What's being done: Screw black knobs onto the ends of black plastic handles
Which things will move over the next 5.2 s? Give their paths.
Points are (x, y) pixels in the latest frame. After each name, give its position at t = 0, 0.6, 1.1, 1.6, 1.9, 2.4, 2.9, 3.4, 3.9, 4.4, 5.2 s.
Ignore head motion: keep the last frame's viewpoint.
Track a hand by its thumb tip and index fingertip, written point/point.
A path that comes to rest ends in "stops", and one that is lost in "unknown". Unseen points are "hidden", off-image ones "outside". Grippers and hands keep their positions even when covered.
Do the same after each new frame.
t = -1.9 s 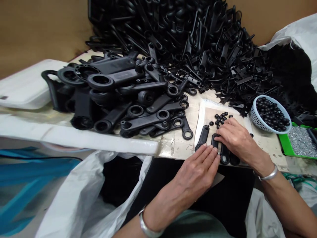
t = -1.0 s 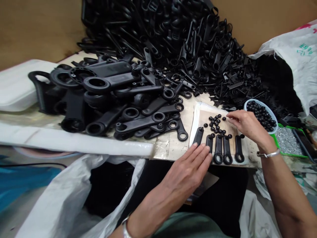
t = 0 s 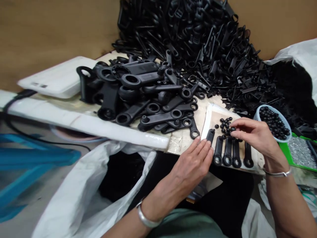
small round black knob: (216, 126) (216, 126) (216, 126) (214, 128) (213, 129) (211, 130) (211, 132) stops
left hand: (204, 157)/(213, 149) (203, 157)/(213, 149) (204, 157)/(213, 149) (205, 157)/(212, 149) (206, 156)/(212, 148) (205, 157)/(212, 148) (205, 157)/(212, 148) (205, 162)/(211, 153) (207, 167)/(214, 158) (229, 177)/(240, 172) (264, 200)/(267, 204)
right hand: (228, 132)/(228, 127) (215, 133)/(214, 130) (223, 125)/(217, 124) (215, 127)/(210, 129) (214, 129)/(210, 132) (214, 133)/(212, 135) (219, 134)/(213, 136) (240, 134)/(233, 129) (268, 150)/(264, 146) (299, 159)/(292, 155) (298, 152)/(294, 152)

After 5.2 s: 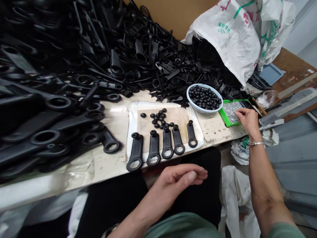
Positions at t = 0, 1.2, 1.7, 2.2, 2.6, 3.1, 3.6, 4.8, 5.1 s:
few small silver screws: (237, 113) (191, 166) (184, 173) (176, 175) (170, 168) (167, 165) (164, 165) stops
left hand: (195, 171)/(206, 171) (192, 164)/(196, 167) (186, 159)/(195, 163) (178, 158)/(192, 160) (155, 150)/(177, 147) (145, 151)/(174, 139) (147, 152)/(174, 140) (148, 150)/(171, 140) (147, 151)/(170, 140)
right hand: (236, 112)/(235, 113) (197, 165)/(190, 169) (197, 119)/(194, 120) (192, 120)/(191, 122) (184, 159)/(177, 161) (174, 160)/(169, 165) (169, 161)/(166, 168) (180, 122)/(182, 128) (179, 125)/(181, 128)

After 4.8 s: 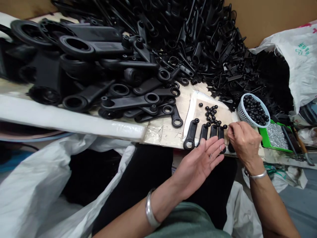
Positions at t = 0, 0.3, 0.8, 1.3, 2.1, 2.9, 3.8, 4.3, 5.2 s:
few small silver screws: (212, 155) (211, 156) (211, 158) (211, 158) (204, 154) (204, 154) (205, 152) hidden hidden
left hand: (204, 139)/(217, 137) (204, 139)/(217, 137) (201, 138)/(217, 137) (200, 139)/(217, 138) (194, 135)/(210, 134) (193, 135)/(210, 131) (186, 133)/(207, 127) (179, 141)/(193, 134) (190, 142)/(197, 139)
right hand: (233, 126)/(231, 132) (230, 128)/(228, 131) (224, 154)/(220, 151) (222, 149)/(219, 149) (224, 120)/(223, 126) (225, 127)/(221, 126) (209, 148)/(208, 154) (213, 123)/(210, 125) (274, 129)/(269, 126)

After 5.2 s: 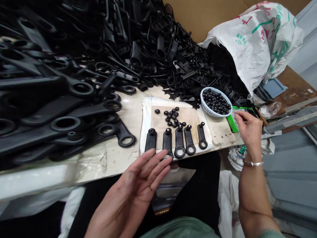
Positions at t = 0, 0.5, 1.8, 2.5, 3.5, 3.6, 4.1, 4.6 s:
small silver screw: hidden hidden (149, 159) (143, 156) (153, 130) (152, 131) (149, 131) hidden
left hand: (133, 163)/(152, 153) (152, 168)/(160, 161) (148, 163)/(160, 163) (139, 161)/(146, 158) (142, 160)/(159, 156) (142, 160)/(159, 155) (148, 157)/(159, 153) (141, 157)/(157, 155)
right hand: (234, 115)/(230, 113) (240, 123)/(236, 121) (144, 159)/(150, 160) (143, 152)/(143, 153) (156, 127)/(154, 130) (155, 128)/(153, 130) (152, 132)/(146, 124) (152, 132)/(150, 135)

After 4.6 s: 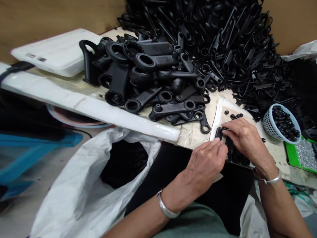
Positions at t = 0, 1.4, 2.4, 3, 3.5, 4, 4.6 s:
left hand: (220, 148)/(226, 151) (282, 182)/(290, 180) (248, 169)/(258, 163) (251, 164)/(256, 163) (249, 172)/(259, 169) (250, 176)/(259, 169) (249, 176)/(259, 168)
right hand: (224, 130)/(220, 131) outside unknown

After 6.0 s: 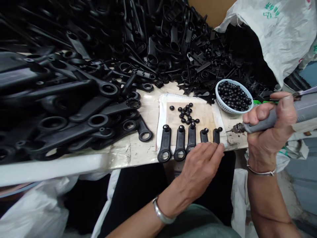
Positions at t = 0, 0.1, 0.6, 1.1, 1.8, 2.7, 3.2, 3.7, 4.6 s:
grey electric screwdriver: (282, 116) (286, 123) (302, 147) (299, 148) (282, 117) (260, 107) (260, 112) (252, 106) hidden
left hand: (220, 153)/(223, 147) (223, 147)/(223, 144) (226, 149)/(226, 148) (228, 151)/(229, 151) (215, 158)/(222, 147) (213, 159)/(221, 148) (215, 160)/(221, 147) stops
right hand: (287, 92)/(274, 100) (298, 97)/(281, 103) outside outside/(306, 122) (278, 96)/(269, 103) (236, 96)/(239, 112) (250, 97)/(263, 88) (224, 100)/(232, 117) unknown

